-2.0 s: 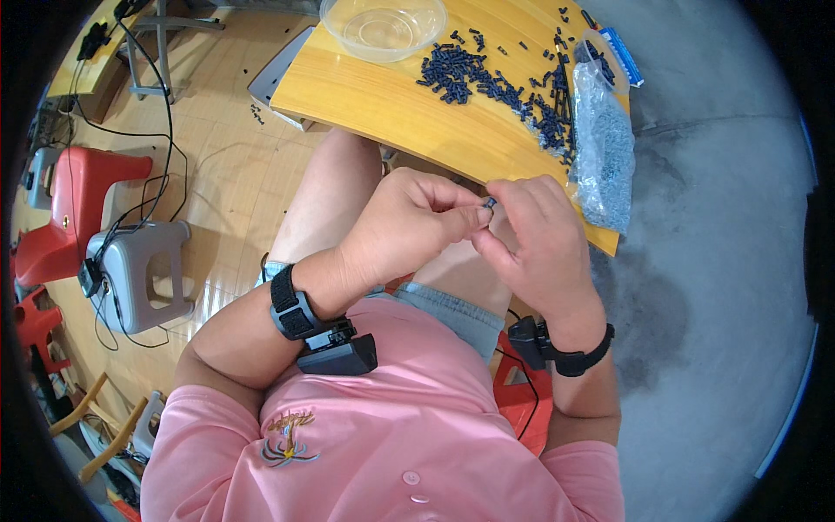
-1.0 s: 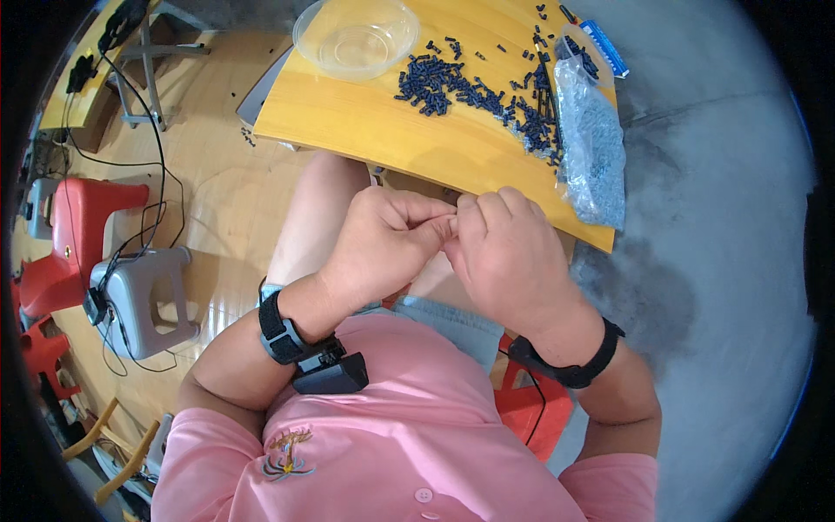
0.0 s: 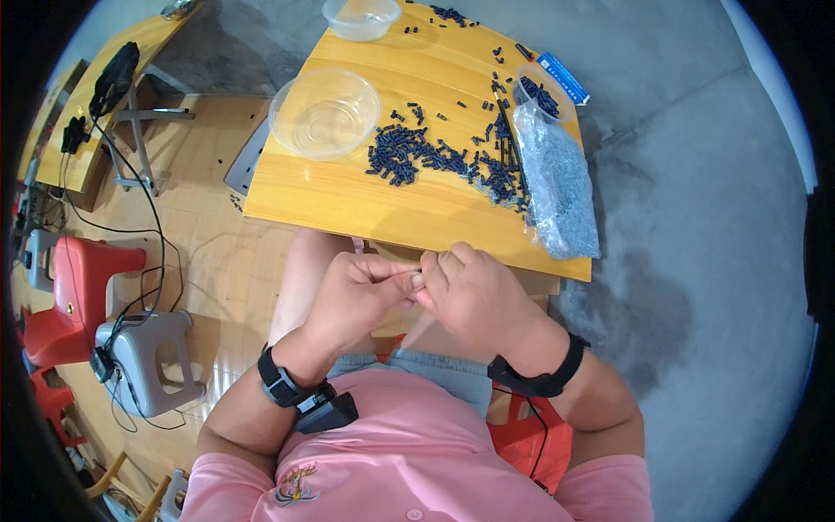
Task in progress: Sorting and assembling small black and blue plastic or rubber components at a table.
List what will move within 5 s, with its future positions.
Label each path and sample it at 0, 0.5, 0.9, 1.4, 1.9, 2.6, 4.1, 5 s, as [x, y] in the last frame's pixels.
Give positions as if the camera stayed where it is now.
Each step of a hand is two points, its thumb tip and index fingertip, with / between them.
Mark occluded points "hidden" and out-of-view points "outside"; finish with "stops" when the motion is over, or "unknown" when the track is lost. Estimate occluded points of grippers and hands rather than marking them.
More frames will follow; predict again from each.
left hand: [419, 280]/[427, 273] [421, 286]/[430, 283] [436, 262]/[446, 264] [440, 198]/[441, 200] [413, 193]/[416, 195] stops
right hand: [431, 296]/[433, 267] [433, 296]/[445, 285] [446, 284]/[452, 269] [496, 182]/[500, 157] [570, 121]/[572, 113] [468, 222]/[470, 220] [458, 184]/[461, 183] [457, 181]/[456, 176]

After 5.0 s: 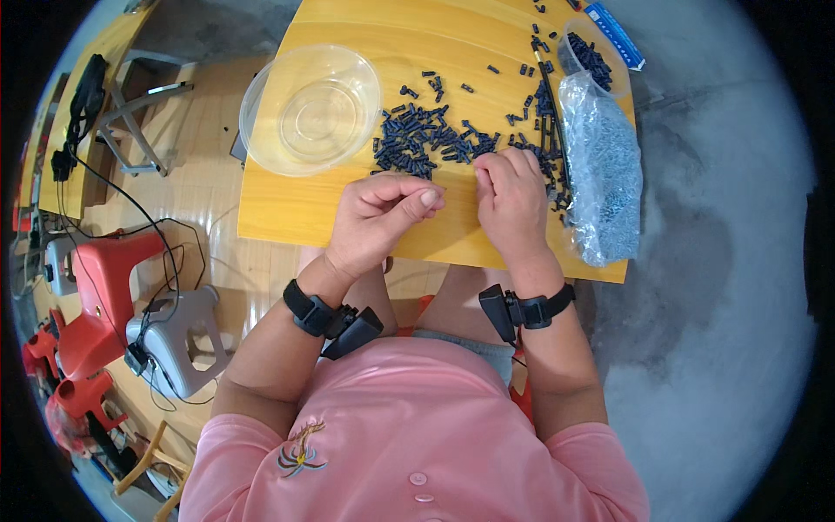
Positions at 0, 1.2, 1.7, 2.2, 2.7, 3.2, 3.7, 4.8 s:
left hand: [430, 196]/[437, 194] [431, 195]/[438, 193] [431, 194]/[438, 193] [432, 196]/[439, 194] [433, 194]/[440, 192] [431, 194]/[439, 192] [427, 196]/[435, 194] [460, 221]/[461, 224]
right hand: [486, 172]/[485, 168] [492, 168]/[496, 163] [494, 163]/[499, 162] [504, 178]/[509, 175] [506, 185]/[509, 182] [488, 173]/[490, 170] [484, 175]/[487, 174] [482, 233]/[488, 230]

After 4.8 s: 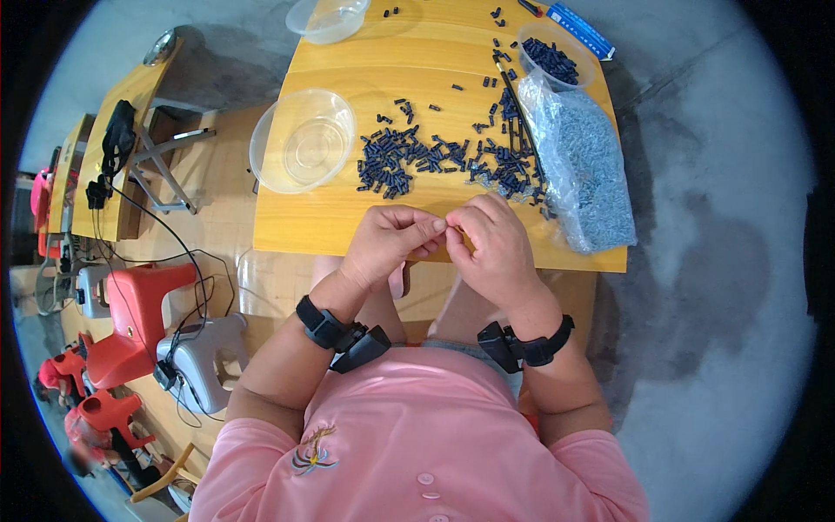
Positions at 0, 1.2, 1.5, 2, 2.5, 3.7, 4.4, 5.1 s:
small black plastic socket: hidden hidden hidden hidden hidden [413, 228] [419, 239] [426, 251]
left hand: [437, 223]/[441, 227] [494, 112]/[481, 108] [488, 112]/[480, 108] [485, 110]/[478, 106] [487, 127]/[476, 119] [410, 236]/[419, 228] [401, 234]/[414, 221] [409, 252]/[422, 237]
right hand: [455, 230]/[459, 225] [471, 226]/[478, 221] [470, 226]/[476, 221] [469, 224]/[475, 218] [468, 224]/[476, 221] [443, 249]/[444, 241] [432, 244]/[435, 241] [441, 260]/[442, 258]

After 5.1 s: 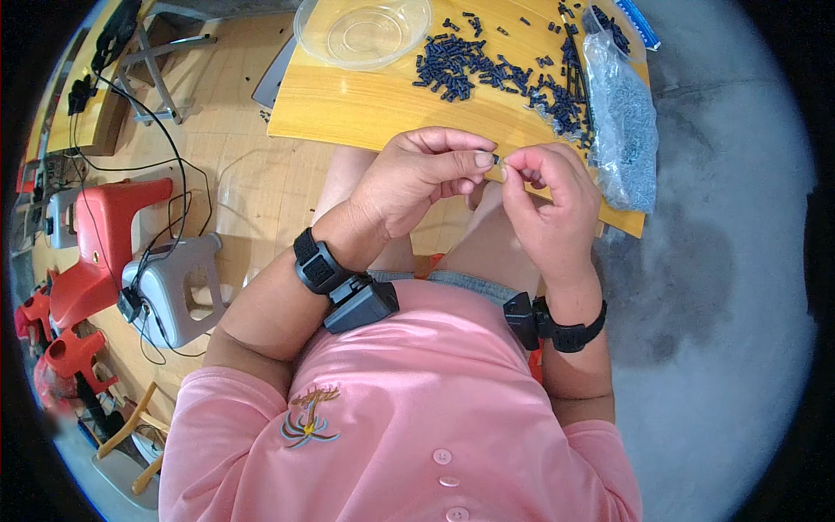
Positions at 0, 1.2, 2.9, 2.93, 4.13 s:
small black plastic socket: [494, 159] [500, 145] [493, 175] [495, 174] [500, 179]
left hand: [478, 156]/[490, 145] [483, 148]/[496, 144] [494, 187]/[491, 187] [496, 185]/[492, 186] [489, 164]/[495, 166]
right hand: [512, 171]/[520, 168] [507, 162]/[514, 149] [503, 196]/[510, 176] [505, 194]/[514, 172] [497, 186]/[518, 172]

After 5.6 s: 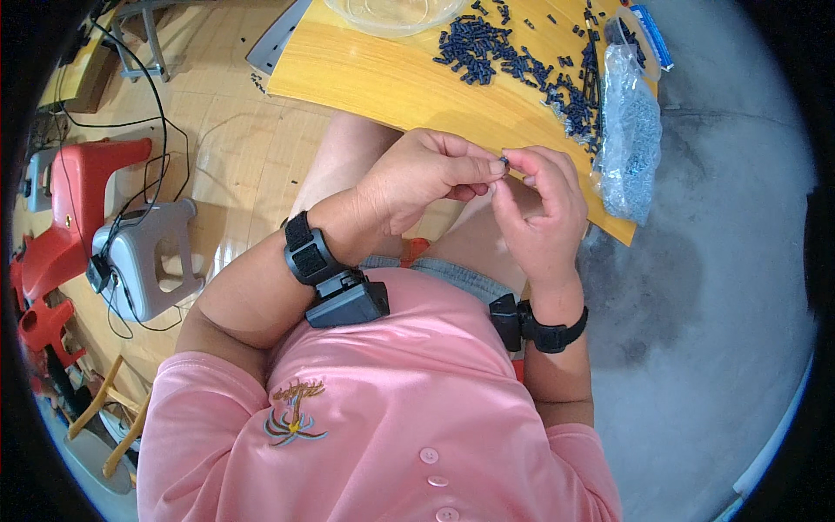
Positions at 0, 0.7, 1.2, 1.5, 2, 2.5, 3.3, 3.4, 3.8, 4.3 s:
tiny translucent blue insert: hidden hidden [497, 137] [497, 130] [500, 134] [507, 132] [542, 222] hidden hidden hidden
small black plastic socket: [504, 162] [497, 158] [494, 135] [495, 130] [498, 134] [504, 132] [539, 222] [539, 227] [540, 247] [539, 260]
small black plastic plug: hidden hidden hidden hidden hidden [551, 89] [556, 226] [551, 232] [549, 247] [547, 256]
left hand: [502, 164]/[503, 171] [500, 166]/[500, 167] [491, 137]/[496, 142] [492, 132]/[497, 137] [492, 138]/[499, 135] [497, 140]/[503, 133] [530, 233]/[541, 219] [528, 239]/[539, 224] [529, 257]/[539, 241] [527, 269]/[537, 253]
right hand: [500, 183]/[514, 158] [502, 177]/[514, 158] [543, 98]/[546, 85] [537, 90]/[538, 79] [535, 90]/[537, 81] [555, 101]/[559, 91] [568, 223]/[571, 208] [563, 231]/[568, 215] [562, 246]/[567, 232] [556, 260]/[564, 248]

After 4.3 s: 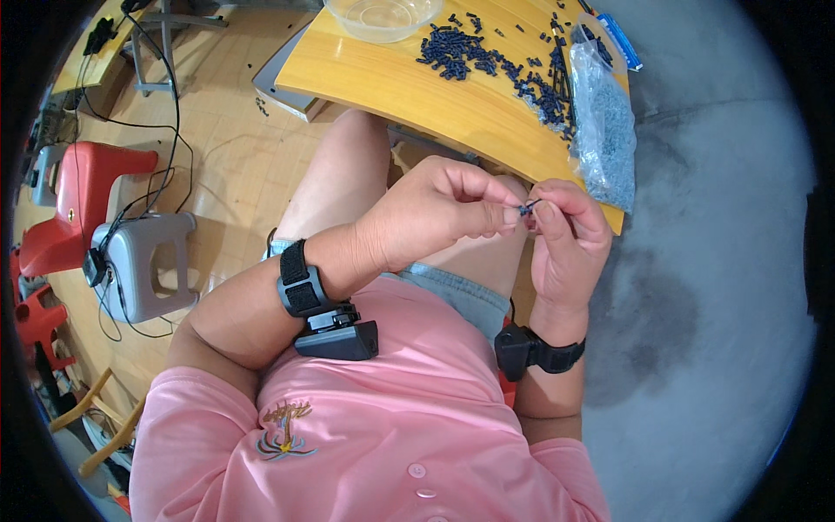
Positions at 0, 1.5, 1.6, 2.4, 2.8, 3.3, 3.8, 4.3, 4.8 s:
small black plastic socket: [522, 210] [515, 215] [515, 215] [504, 183] [504, 185] [500, 189] hidden hidden hidden
small black plastic plug: [530, 205] [520, 210] [520, 210] [507, 182] [507, 183] [504, 187] hidden hidden hidden
left hand: [511, 217]/[520, 206] [502, 220]/[511, 213] [502, 220]/[511, 213] [494, 188]/[501, 188] [496, 191]/[503, 193] [494, 197]/[500, 200] [485, 217]/[487, 223] [491, 228]/[494, 231] [484, 241]/[492, 247]
right hand: [539, 207]/[544, 194] [522, 218]/[528, 206] [522, 219]/[528, 206] [495, 210]/[508, 179] [492, 208]/[508, 169] [486, 213]/[502, 173] [484, 233]/[508, 222] [491, 244]/[511, 232] [490, 256]/[512, 243]

